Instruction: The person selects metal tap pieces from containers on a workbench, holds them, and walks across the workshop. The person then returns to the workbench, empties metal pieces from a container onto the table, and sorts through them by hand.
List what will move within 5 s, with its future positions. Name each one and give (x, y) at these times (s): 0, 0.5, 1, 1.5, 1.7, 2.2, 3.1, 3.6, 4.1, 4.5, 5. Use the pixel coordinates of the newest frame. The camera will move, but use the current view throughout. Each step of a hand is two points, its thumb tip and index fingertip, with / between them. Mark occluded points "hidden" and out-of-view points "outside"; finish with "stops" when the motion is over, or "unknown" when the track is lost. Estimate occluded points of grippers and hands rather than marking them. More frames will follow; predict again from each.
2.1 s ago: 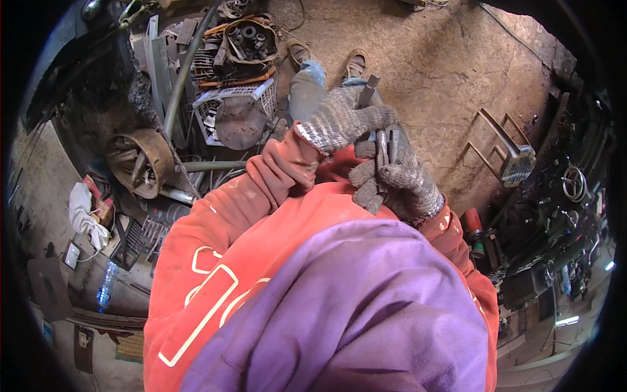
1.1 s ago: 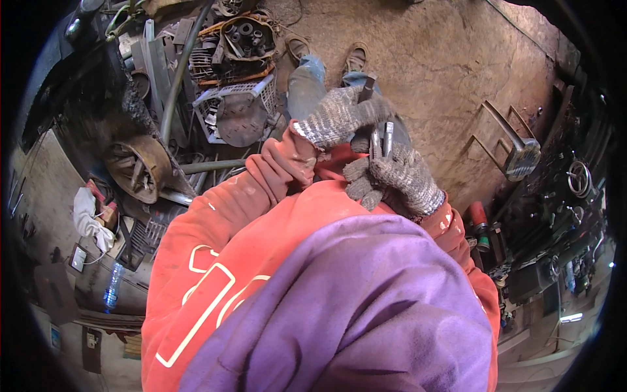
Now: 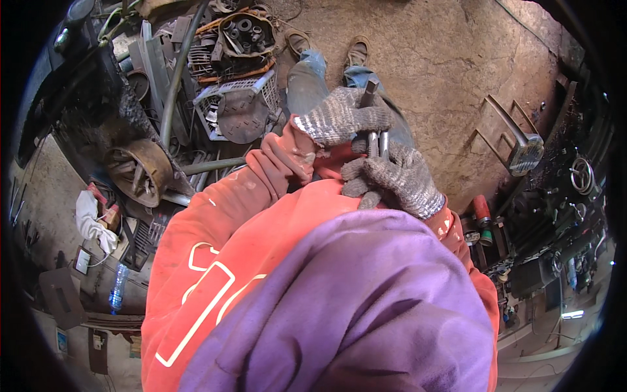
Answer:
bunch of steel thread taps: (378, 146) (376, 145) (376, 147) (376, 147) (376, 147) (375, 147) (385, 140) (381, 138) (388, 140) (447, 174) (457, 201)
single steel thread tap: (368, 96) (368, 94) (366, 96) (368, 96) (369, 97) (367, 97) (366, 90) (361, 89) (362, 86) (397, 91) hidden
left hand: (383, 123)/(382, 122) (383, 121)/(382, 119) (382, 124)/(377, 122) (383, 128)/(380, 123) (388, 129)/(378, 125) (383, 121)/(378, 124) (370, 117)/(388, 118) (372, 116)/(376, 125) (381, 114)/(386, 112) (392, 118)/(403, 105) (460, 204)/(464, 197)
right hand: (370, 161)/(357, 155) (373, 161)/(357, 153) (365, 159)/(359, 156) (370, 158)/(360, 158) (370, 160)/(358, 153) (372, 164)/(358, 151) (379, 160)/(363, 155) (377, 156)/(359, 148) (399, 158)/(368, 148) (425, 180)/(423, 160) (459, 198)/(453, 190)

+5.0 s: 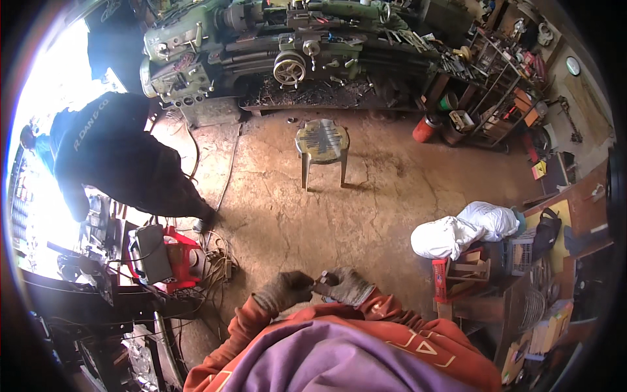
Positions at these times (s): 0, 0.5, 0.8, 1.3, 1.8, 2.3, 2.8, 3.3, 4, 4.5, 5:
bunch of steel thread taps: (330, 279) (411, 214) (435, 195) (465, 164) hidden hidden hidden hidden (296, 276) (258, 329) (336, 318)
single steel thread tap: hidden hidden hidden hidden hidden hidden (397, 190) hidden hidden (371, 254) hidden
long threaded steel tap: (319, 288) (393, 224) (426, 189) (461, 155) hidden hidden hidden hidden (299, 284) (265, 331) (339, 311)
left hand: (309, 296)/(312, 285) (397, 202)/(397, 200) (431, 175)/(433, 176) (428, 145)/(421, 149) (405, 164)/(400, 169) (395, 201)/(390, 207) (385, 187)/(386, 194) (406, 242)/(410, 246) (407, 318)/(407, 314) (375, 258)/(375, 253) (315, 195)/(312, 195)
right hand: (316, 288)/(321, 286) (398, 216)/(394, 216) (426, 190)/(422, 193) (462, 163)/(462, 168) (480, 179)/(478, 184) (419, 146)/(420, 148) (401, 146)/(402, 148) (390, 158)/(390, 158) (305, 277)/(305, 273) (265, 323)/(264, 319) (326, 304)/(322, 305)

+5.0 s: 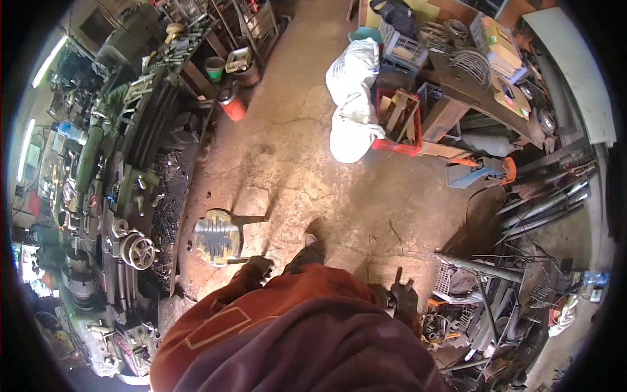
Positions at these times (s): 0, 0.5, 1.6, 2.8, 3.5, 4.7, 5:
bunch of steel thread taps: (404, 281) hidden (259, 19) outside outside outside outside
long threaded steel tap: (398, 276) hidden (252, 21) outside outside outside outside
left hand: (272, 264)/(271, 266) (244, 253)/(244, 256) (211, 66)/(211, 68) outside outside outside outside
right hand: (388, 288)/(387, 290) (322, 180)/(325, 183) (253, 22)/(254, 25) outside outside outside outside

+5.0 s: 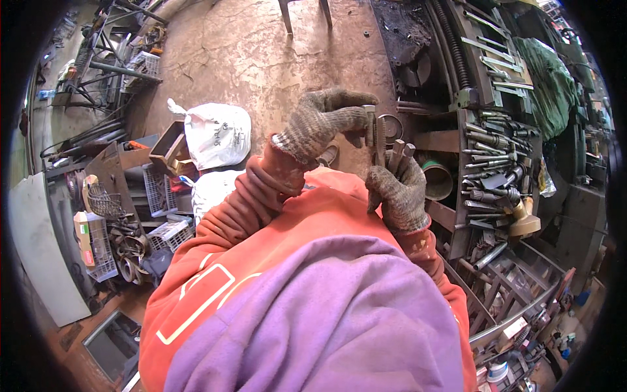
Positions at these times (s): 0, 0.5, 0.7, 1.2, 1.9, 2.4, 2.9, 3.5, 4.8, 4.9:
bunch of steel thread taps: (402, 156) (395, 162) (380, 165) (367, 170) (376, 144) (286, 18) outside outside outside (123, 2)
single steel thread tap: (370, 127) (359, 156) (344, 161) (333, 159) (343, 140) (269, 44) (194, 24) (140, 32) (93, 31) (92, 33)
long threaded steel tap: (379, 152) (375, 156) (363, 168) (350, 167) (366, 138) hidden hidden hidden hidden hidden
left hand: (366, 114)/(372, 104) (368, 132)/(380, 130) (363, 136)/(371, 140) (345, 160)/(359, 143) (359, 117)/(369, 125) (264, 37)/(273, 32) (184, 22)/(194, 22) (134, 33)/(138, 31) (93, 29)/(95, 29) (93, 30)/(95, 30)
right hand: (375, 169)/(378, 165) (372, 170)/(373, 166) (366, 174)/(361, 170) (359, 184)/(346, 175) (364, 157)/(357, 155) (277, 25)/(283, 31) outside outside/(145, 0) (124, 4)/(125, 5) (120, 7)/(121, 8)

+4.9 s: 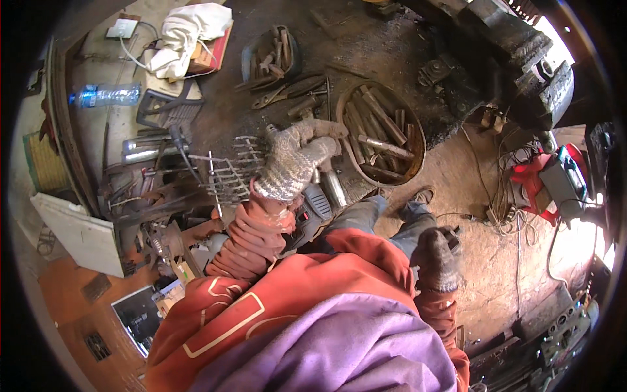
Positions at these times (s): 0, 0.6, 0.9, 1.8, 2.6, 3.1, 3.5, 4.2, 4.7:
bunch of steel thread taps: (454, 236) (430, 237) (427, 238) (427, 264) (429, 254) (434, 252) (439, 238) (438, 223) (433, 240)
single steel thread tap: (315, 173) (365, 226) (397, 260) (407, 262) (407, 250) (411, 245) (411, 231) (391, 213) (397, 244)
left hand: (332, 145)/(341, 135) (360, 117)/(368, 107) (385, 235)/(405, 229) (381, 201)/(388, 191) (396, 114)/(380, 111) (404, 143)/(403, 126) (398, 137)/(392, 125) (390, 218)/(395, 200) (387, 258)/(388, 251)
right hand: (436, 234)/(431, 241) (408, 232)/(404, 233) (385, 255)/(392, 239) (415, 265)/(409, 251) (414, 251)/(414, 234) (416, 247)/(417, 235) (419, 234)/(418, 219) (410, 215)/(407, 211) (415, 236)/(420, 223)

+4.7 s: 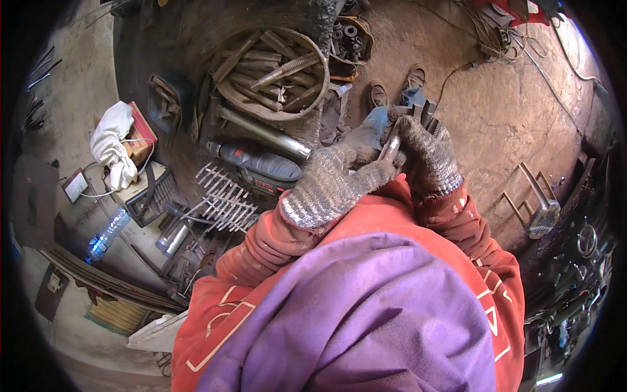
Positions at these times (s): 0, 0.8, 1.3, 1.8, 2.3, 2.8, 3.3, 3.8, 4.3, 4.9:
bunch of steel thread taps: (426, 117) (429, 124) (424, 123) (426, 125) (424, 124) (428, 127) (397, 50) hidden hidden hidden
single steel thread tap: (389, 150) (394, 148) (390, 154) (389, 151) (389, 154) (393, 156) (365, 124) hidden hidden hidden
round rusty tin of taps: (270, 73) (270, 73) (270, 73) (270, 73) (270, 73) (270, 73) (270, 73) (270, 73) (232, 50) (216, 37)
left hand: (385, 174)/(384, 164) (398, 181)/(392, 174) (392, 180)/(387, 172) (395, 179)/(388, 171) (396, 179)/(387, 168) (401, 176)/(386, 165) (342, 185)/(337, 168) (168, 149)/(165, 146) (162, 125)/(161, 124) (162, 87)/(168, 94)
right hand: (401, 127)/(400, 110) (412, 133)/(403, 113) (409, 134)/(400, 118) (411, 136)/(397, 122) (410, 137)/(400, 123) (404, 140)/(397, 122) (372, 73)/(366, 59) (354, 87)/(340, 77) (293, 52)/(287, 43) (310, 35)/(279, 20)

